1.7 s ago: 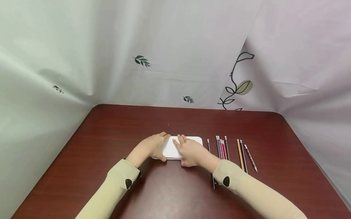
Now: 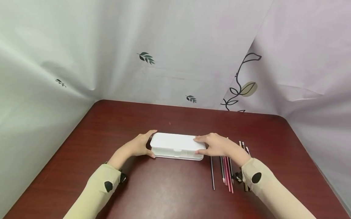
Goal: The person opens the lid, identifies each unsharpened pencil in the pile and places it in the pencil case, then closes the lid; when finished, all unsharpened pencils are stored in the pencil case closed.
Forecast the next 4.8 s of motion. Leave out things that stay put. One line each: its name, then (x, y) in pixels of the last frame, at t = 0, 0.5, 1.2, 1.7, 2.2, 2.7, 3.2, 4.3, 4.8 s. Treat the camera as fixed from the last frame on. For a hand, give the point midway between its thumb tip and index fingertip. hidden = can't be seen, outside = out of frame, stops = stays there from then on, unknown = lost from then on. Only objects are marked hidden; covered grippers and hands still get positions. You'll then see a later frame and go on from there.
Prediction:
white pencil case: (177, 147) (178, 144) (178, 138) stops
dark blue unsharpened pencil: (212, 164) (212, 164) (212, 164) (212, 164) (212, 164) (213, 165) (214, 163) (206, 125) (198, 128)
right hand: (192, 148) (195, 133) (196, 118) (200, 125) (211, 152) (210, 164) (212, 163) (205, 127) (196, 132)

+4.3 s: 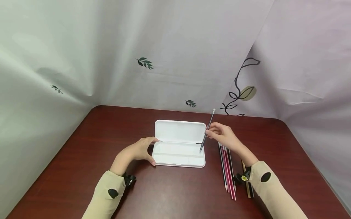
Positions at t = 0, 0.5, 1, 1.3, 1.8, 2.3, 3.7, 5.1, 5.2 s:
dark blue unsharpened pencil: (207, 130) (199, 133) (183, 142) (180, 146) (179, 153) stops
red unsharpened pencil: (228, 172) (228, 172) (228, 172) (228, 172) (228, 172) (228, 172) (228, 172) (223, 164) (224, 158)
right hand: (205, 132) (197, 137) (183, 145) (181, 148) (178, 154) (186, 151) (221, 157) (218, 151) (219, 148)

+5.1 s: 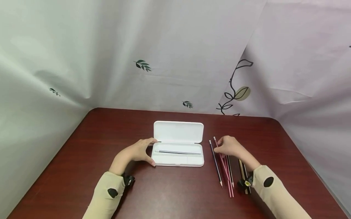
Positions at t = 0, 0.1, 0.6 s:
red unsharpened pencil: (222, 161) (222, 156) (212, 139)
right hand: (215, 150) (217, 147) (207, 131)

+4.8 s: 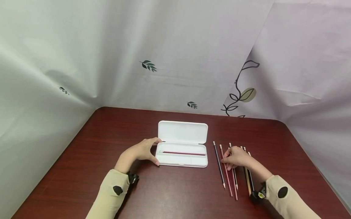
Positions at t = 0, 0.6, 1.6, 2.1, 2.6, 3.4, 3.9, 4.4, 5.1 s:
red unsharpened pencil: (226, 170) (229, 154) (196, 134) (182, 145) (182, 148) stops
right hand: (222, 163) (226, 144) (191, 131) (181, 148) (179, 151) (194, 147) (217, 152) (227, 158) (222, 159)

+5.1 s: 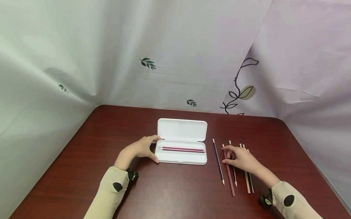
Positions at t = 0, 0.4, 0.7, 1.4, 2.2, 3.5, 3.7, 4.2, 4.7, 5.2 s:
red unsharpened pencil: (228, 170) (227, 169) (225, 167) (229, 157) (209, 127) (182, 146) stops
right hand: (221, 157) (221, 158) (221, 159) (225, 146) (207, 122) (183, 149) (182, 148) (189, 147) (211, 147) (231, 154)

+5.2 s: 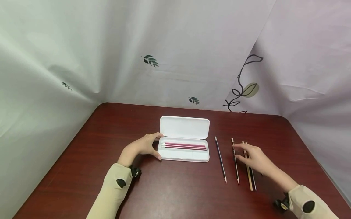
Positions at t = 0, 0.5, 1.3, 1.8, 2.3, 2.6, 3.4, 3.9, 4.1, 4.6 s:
tan wooden unsharpened pencil: (247, 166) (248, 167) (243, 164) (246, 155) (240, 129) (216, 119) (190, 132) (182, 141) stops
right hand: (234, 152) (245, 162) (242, 164) (245, 156) (238, 130) (214, 123) (190, 136) (184, 143) stops

